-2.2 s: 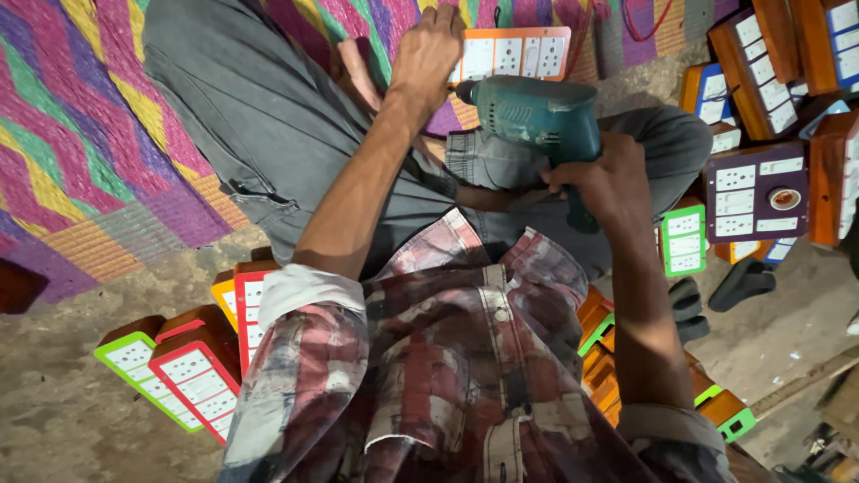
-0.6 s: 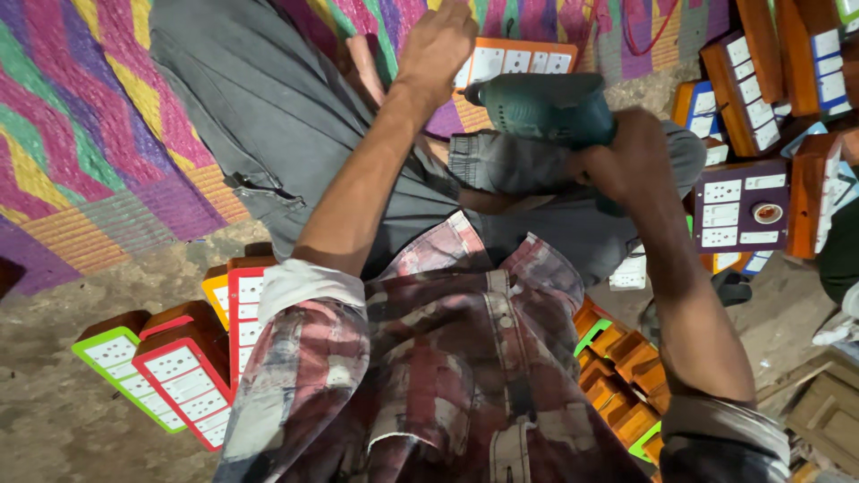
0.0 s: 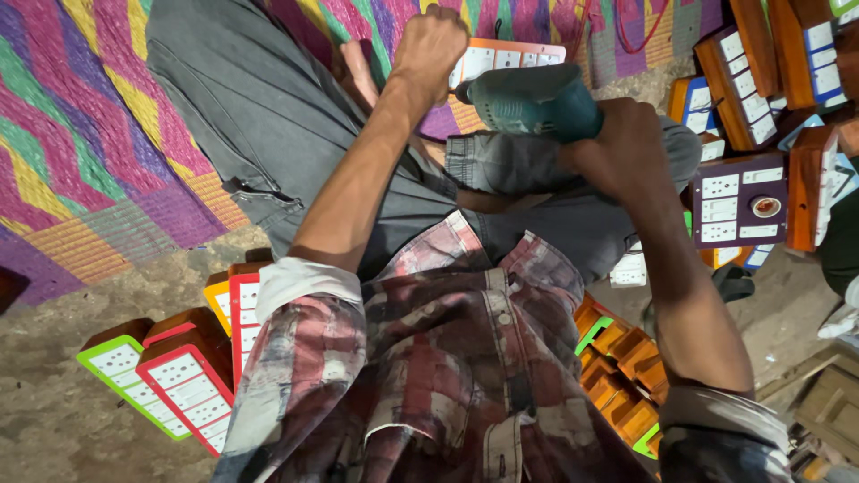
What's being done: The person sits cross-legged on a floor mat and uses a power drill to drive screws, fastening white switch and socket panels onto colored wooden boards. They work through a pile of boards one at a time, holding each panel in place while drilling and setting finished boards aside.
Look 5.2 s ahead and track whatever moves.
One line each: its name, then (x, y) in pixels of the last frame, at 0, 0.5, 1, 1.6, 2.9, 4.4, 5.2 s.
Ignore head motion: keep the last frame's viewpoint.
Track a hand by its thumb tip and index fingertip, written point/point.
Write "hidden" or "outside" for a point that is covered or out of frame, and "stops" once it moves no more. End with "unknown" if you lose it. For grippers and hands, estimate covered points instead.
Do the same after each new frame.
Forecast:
teal power drill: (540, 103) (541, 111) (551, 103) (693, 85) (645, 118) (640, 82) (632, 87)
orange switch and socket panel: (499, 64) (501, 70) (497, 70) (486, 73) (464, 76) (465, 74) (470, 62)
left hand: (430, 77)/(448, 42) (435, 99)/(447, 53) (436, 101)/(452, 39) (432, 102)/(432, 45) (408, 89)/(376, 39) (437, 102)/(388, 44) (432, 94)/(417, 58)
right hand: (567, 150)/(586, 136) (569, 155)/(589, 140) (581, 158)/(595, 154) (697, 141)/(696, 117) (645, 163)/(652, 141) (641, 119)/(638, 121) (625, 124)/(631, 124)

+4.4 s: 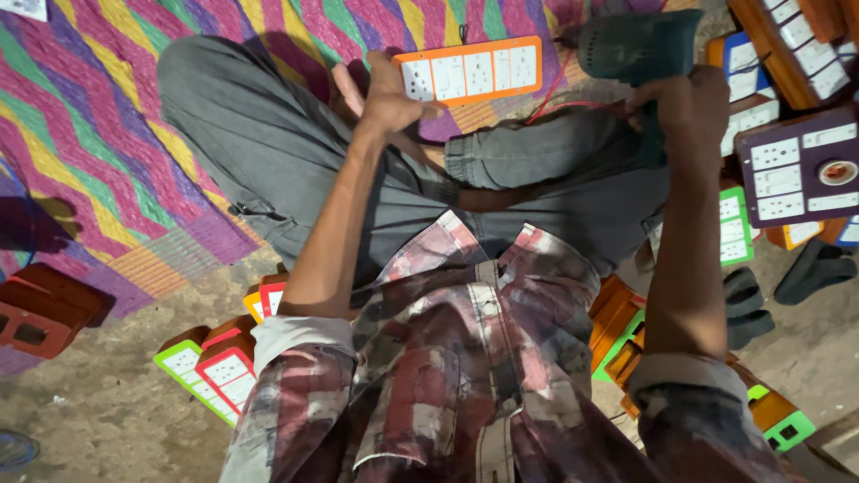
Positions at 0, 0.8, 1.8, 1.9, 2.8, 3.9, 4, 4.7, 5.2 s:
orange switch and socket panel: (466, 74) (462, 62) (462, 59) (461, 59) (459, 58) (462, 58) (459, 61) (447, 75) (447, 78)
left hand: (440, 106)/(388, 58) (430, 100)/(408, 68) (421, 73)/(392, 51) (414, 71)/(386, 46) (410, 105)/(407, 109) (473, 67)/outside (458, 91)/(466, 23) (441, 101)/(451, 36) (444, 97)/(446, 51)
right hand: (646, 94)/(645, 96) (633, 101)/(642, 99) (631, 101)/(637, 101) (631, 100)/(635, 99) (630, 101)/(644, 97) (631, 107)/(636, 109) (632, 106)/(635, 112) (630, 108)/(630, 113) (640, 112)/(631, 101)

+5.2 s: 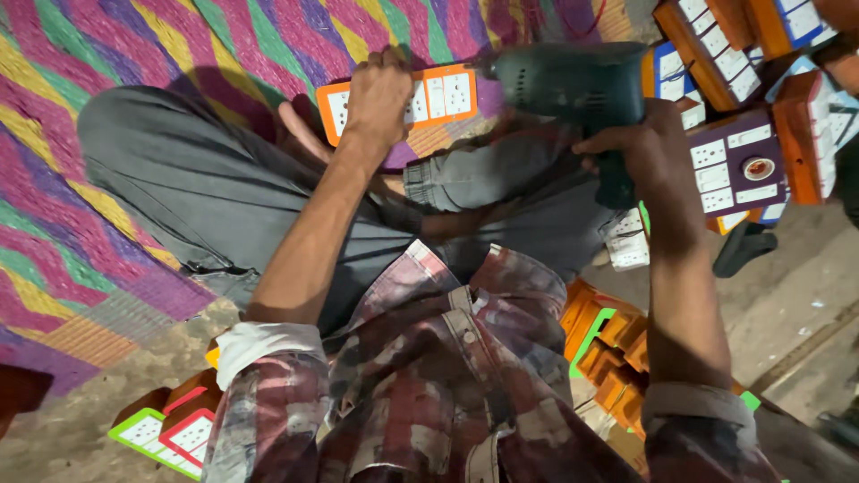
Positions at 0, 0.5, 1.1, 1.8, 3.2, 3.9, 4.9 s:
teal power drill: (577, 87) (550, 83) (545, 81) (542, 79) (615, 67) (582, 84) (564, 146)
left hand: (396, 122)/(393, 76) (398, 111)/(396, 80) (397, 110)/(393, 76) (399, 108)/(394, 72) (401, 105)/(407, 63) (408, 135)/(407, 75) (408, 126)/(408, 78)
right hand: (590, 142)/(581, 130) (570, 129)/(560, 130) (569, 134)/(562, 129) (573, 132)/(577, 120) (628, 120)/(624, 98) (596, 130)/(591, 126) (574, 196)/(571, 182)

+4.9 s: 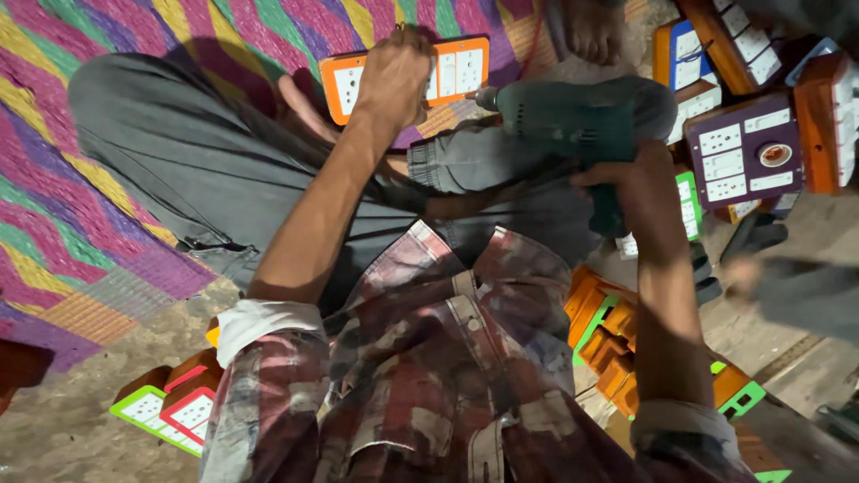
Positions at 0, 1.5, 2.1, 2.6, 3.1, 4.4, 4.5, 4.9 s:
teal power drill: (574, 125) (584, 121) (588, 64) (578, 69) (575, 72) (578, 66) (578, 66) (564, 65)
orange switch and socket panel: (405, 81) (405, 78) (398, 40) (392, 22) stops
left hand: (412, 105)/(413, 54) (422, 113)/(415, 53) (408, 83)/(400, 14) (403, 63)/outside (406, 57)/outside (391, 97)/(396, 93) (403, 89)/(406, 83) (430, 87)/(447, 70)
right hand: (583, 177)/(580, 163) (599, 168)/(590, 155) (600, 109)/(598, 109) (585, 114)/(589, 111) (582, 120)/(590, 123) (592, 103)/(583, 115) (591, 105)/(582, 115) (579, 107)/(582, 115)

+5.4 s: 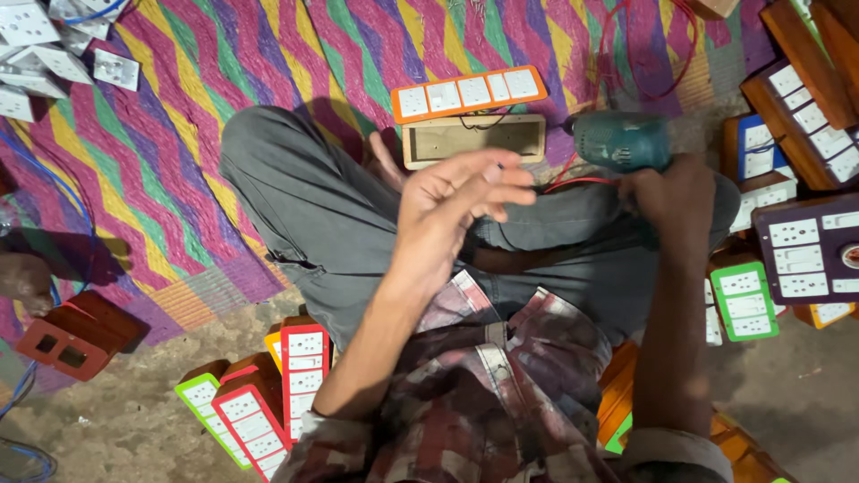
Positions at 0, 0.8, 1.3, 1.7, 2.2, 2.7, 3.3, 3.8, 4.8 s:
orange switch and socket panel: (468, 94) (468, 94) (472, 94) (474, 101) (478, 128) (482, 141) (477, 148) (482, 121) (470, 121)
left hand: (484, 177)/(504, 160) (410, 54)/(404, 70) (459, 127)/(457, 66) (466, 133)/(474, 77) (474, 164)/(484, 97) (471, 182)/(487, 113) (469, 177)/(493, 118) (478, 143)/(499, 89) (469, 148)/(488, 90)
right hand: (635, 180)/(635, 186) (637, 186)/(643, 192) (628, 188)/(653, 182) (630, 186)/(654, 186) (631, 189)/(641, 194) (629, 187)/(640, 191) (629, 184)/(650, 186) stops

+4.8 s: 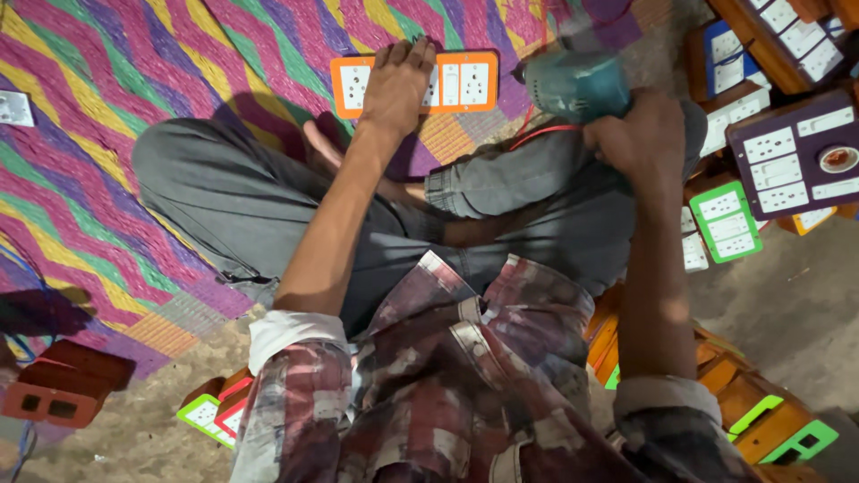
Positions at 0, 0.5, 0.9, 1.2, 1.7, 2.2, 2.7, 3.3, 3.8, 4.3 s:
teal power drill: (578, 86) (574, 90) (576, 99) (579, 94) (577, 94) (572, 96) (566, 99) (571, 96) stops
left hand: (420, 114)/(427, 46) (448, 126)/(435, 40) (453, 109)/(425, 33) (409, 95)/(325, 51) (413, 92)/(323, 52) (427, 88)/(451, 46) (439, 91)/(462, 43) (445, 92)/(460, 42) (451, 95)/(465, 46) (456, 103)/(464, 54)
right hand: (599, 133)/(610, 129) (587, 133)/(604, 131) (586, 141)/(594, 148) (593, 137)/(601, 144) (592, 140)/(596, 145) (583, 141)/(589, 144) (577, 141)/(593, 131) (581, 136)/(601, 126) (585, 136)/(610, 133) (586, 135)/(600, 129)

